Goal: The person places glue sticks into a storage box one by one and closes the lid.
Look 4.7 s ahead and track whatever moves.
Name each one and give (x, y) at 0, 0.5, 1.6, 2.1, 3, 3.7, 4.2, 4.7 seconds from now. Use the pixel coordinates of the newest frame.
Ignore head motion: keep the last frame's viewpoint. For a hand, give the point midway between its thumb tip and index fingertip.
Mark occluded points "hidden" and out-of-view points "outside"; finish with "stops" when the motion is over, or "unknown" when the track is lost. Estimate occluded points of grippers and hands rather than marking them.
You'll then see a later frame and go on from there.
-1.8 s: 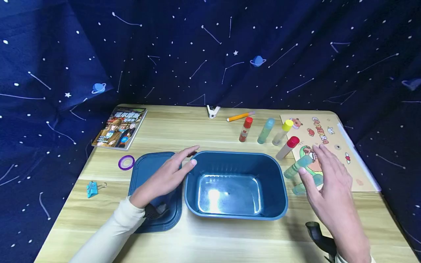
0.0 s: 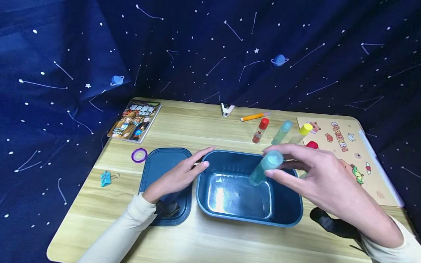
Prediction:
translucent green glue stick: (265, 168) (224, 165) (216, 174) stops
translucent green glue stick: (316, 172) (316, 172) (316, 172) (316, 172) (315, 173) (326, 163) (276, 157) (222, 184)
right hand: (270, 166) (227, 164) (218, 172) (242, 160) (326, 169) (334, 158) (281, 154) (225, 186)

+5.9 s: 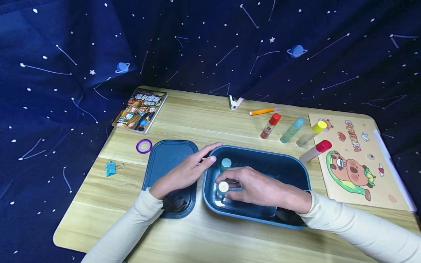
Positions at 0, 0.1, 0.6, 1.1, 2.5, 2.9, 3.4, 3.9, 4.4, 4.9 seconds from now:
clear glue stick with crimson cap: (315, 151) (315, 151) (315, 151) (316, 151) (337, 139) (287, 160) (249, 169) (243, 172) stops
right hand: (223, 190) (224, 189) (260, 175) (329, 155) (346, 134) (295, 157) (252, 171) (245, 175) (243, 175) (247, 171)

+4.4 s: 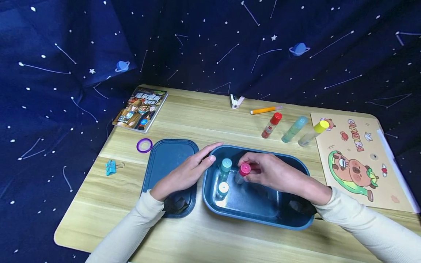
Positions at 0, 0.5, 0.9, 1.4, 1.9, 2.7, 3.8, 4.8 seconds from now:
glue stick with yellow cap: (314, 133) (314, 133) (314, 133) (314, 133) (316, 133) (328, 133) (256, 194) (243, 193)
right hand: (244, 175) (248, 171) (286, 147) (340, 132) (321, 128) (330, 127) (255, 196) (243, 196)

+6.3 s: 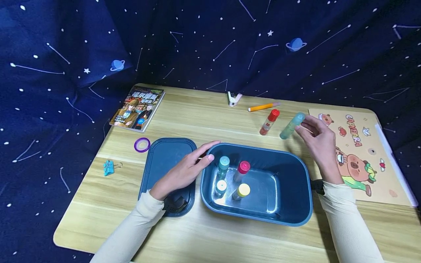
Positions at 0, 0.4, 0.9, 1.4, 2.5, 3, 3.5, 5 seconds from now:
translucent green glue stick: (292, 126) (292, 126) (315, 124) (302, 154) (265, 176) stops
right hand: (304, 121) (301, 119) (323, 118) (312, 148) (269, 177) (269, 177) (271, 174) (275, 120)

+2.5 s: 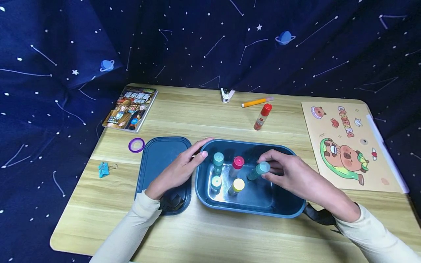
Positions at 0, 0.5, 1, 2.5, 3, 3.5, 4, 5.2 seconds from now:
red labeled glue stick: (262, 117) (262, 117) (262, 117) (263, 118) (310, 119) (309, 173) (266, 192) (261, 190)
right hand: (263, 171) (263, 171) (264, 168) (268, 114) (315, 115) (314, 172) (268, 195) (262, 193)

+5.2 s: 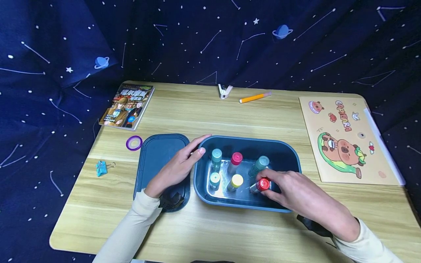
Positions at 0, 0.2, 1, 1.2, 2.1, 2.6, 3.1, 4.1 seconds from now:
dark blue plastic box lid: (162, 172) (162, 172) (162, 172) (162, 172) (162, 172) (162, 173) (160, 174) (194, 133)
right hand: (261, 188) (261, 188) (297, 166) (307, 158) (299, 163) stops

